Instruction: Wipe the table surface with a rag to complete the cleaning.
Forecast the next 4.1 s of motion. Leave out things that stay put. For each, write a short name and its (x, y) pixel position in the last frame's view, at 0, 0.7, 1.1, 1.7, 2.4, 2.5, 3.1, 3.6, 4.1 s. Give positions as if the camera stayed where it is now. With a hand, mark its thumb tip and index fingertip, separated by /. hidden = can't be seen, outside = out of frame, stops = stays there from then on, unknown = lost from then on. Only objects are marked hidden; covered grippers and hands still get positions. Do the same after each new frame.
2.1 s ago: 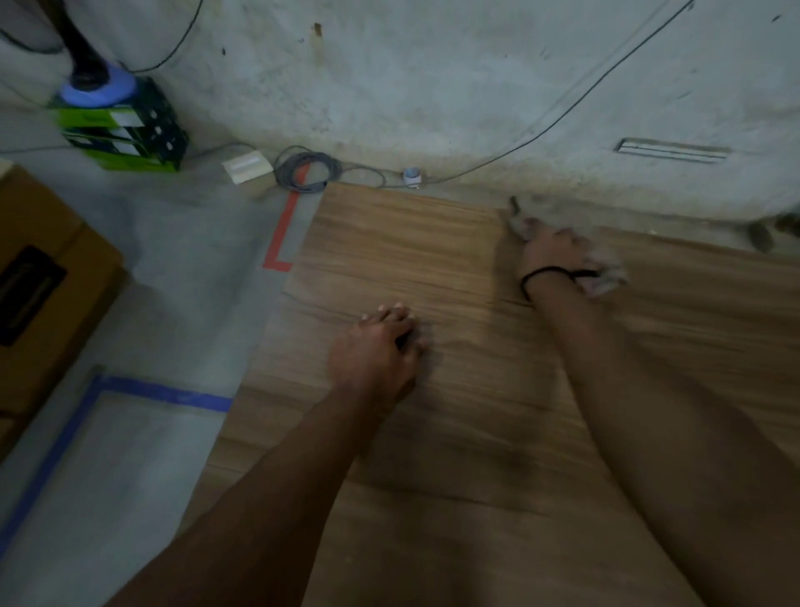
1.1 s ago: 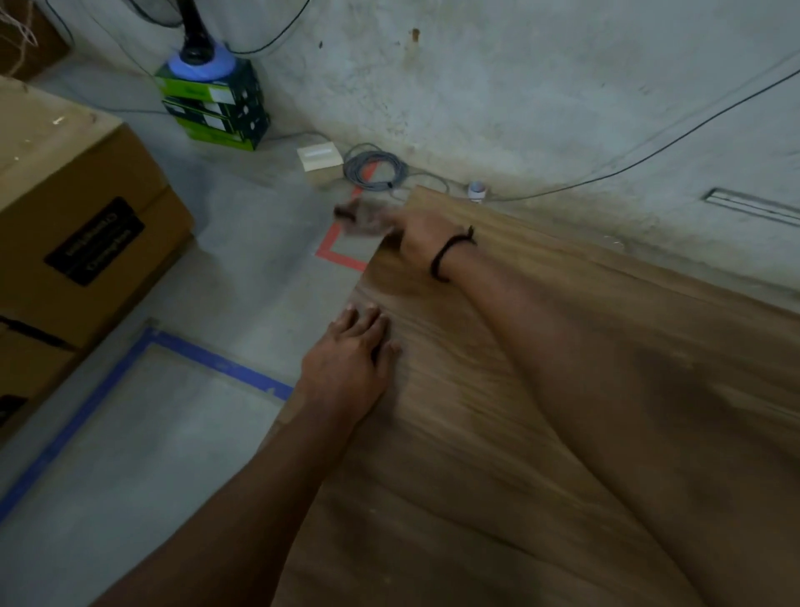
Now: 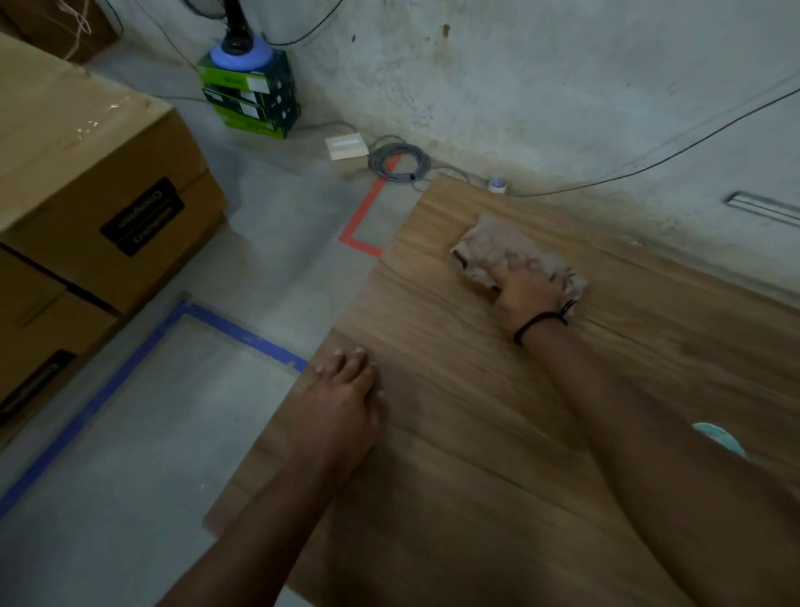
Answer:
grey-brown cleaning rag: (515, 260) (391, 283) (529, 266) (459, 390) (459, 415) (553, 387) (465, 519) (384, 590) outside
left hand: (379, 392)/(376, 372) (375, 386)/(377, 354) (331, 462)/(330, 424) (333, 458)/(327, 416) (328, 458)/(325, 419) (328, 459)/(328, 421) (328, 461)/(328, 428) (282, 502)/(285, 467) (250, 555)/(254, 514)
right hand: (499, 283)/(484, 258) (366, 310)/(367, 293) (535, 295)/(503, 265) (470, 418)/(434, 379) (477, 454)/(447, 397) (573, 436)/(546, 376) (478, 569)/(446, 496) outside outside/(554, 593)

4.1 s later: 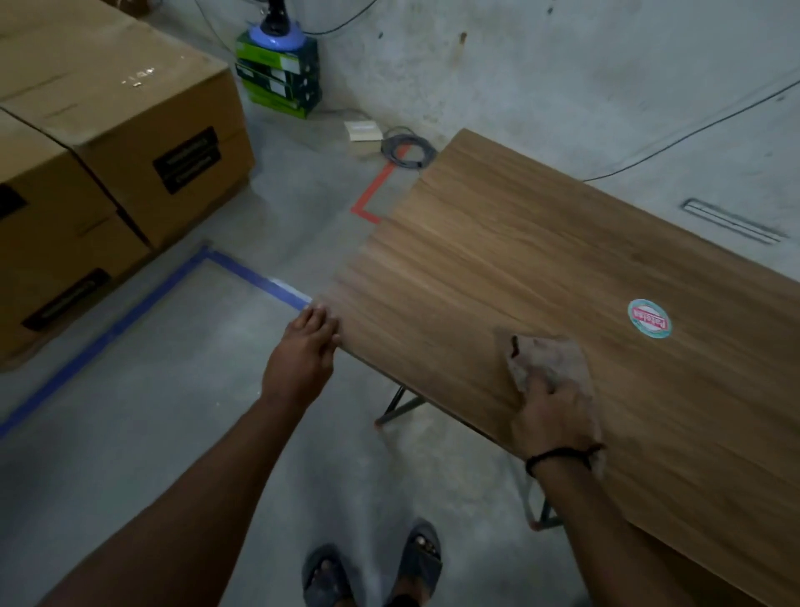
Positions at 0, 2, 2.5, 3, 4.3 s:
grey-brown cleaning rag: (552, 373) (394, 261) (425, 293) (421, 416) (563, 574)
right hand: (536, 395)/(540, 368) (394, 288)/(372, 274) (438, 322)/(415, 305) (424, 432)/(395, 422) outside/(571, 596)

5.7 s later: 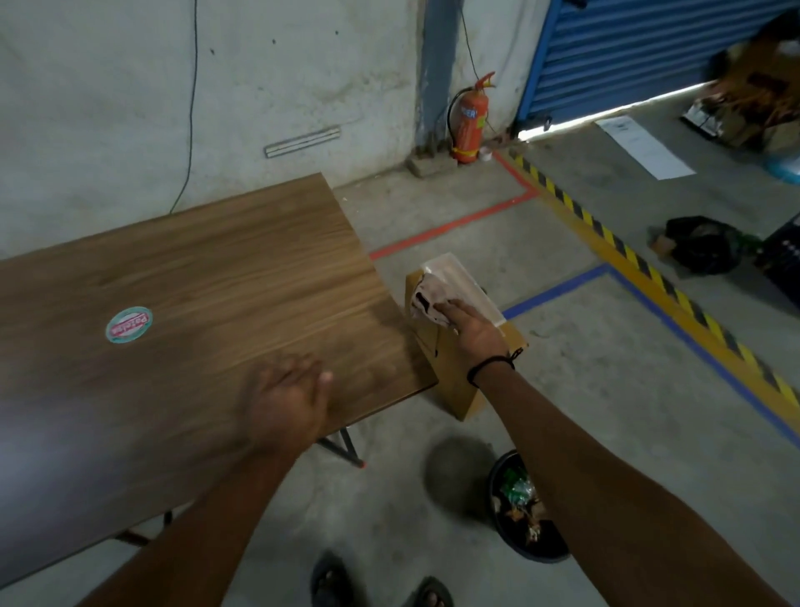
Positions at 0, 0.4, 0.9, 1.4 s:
grey-brown cleaning rag: (438, 298) (442, 271) (445, 266) (453, 291)
left hand: (320, 373)/(316, 374) (420, 279)/(414, 275) (416, 260)/(403, 248) (416, 261)/(401, 249)
right hand: (449, 322)/(439, 300) (467, 299)/(448, 275) (465, 282)/(456, 269) (455, 304)/(458, 302)

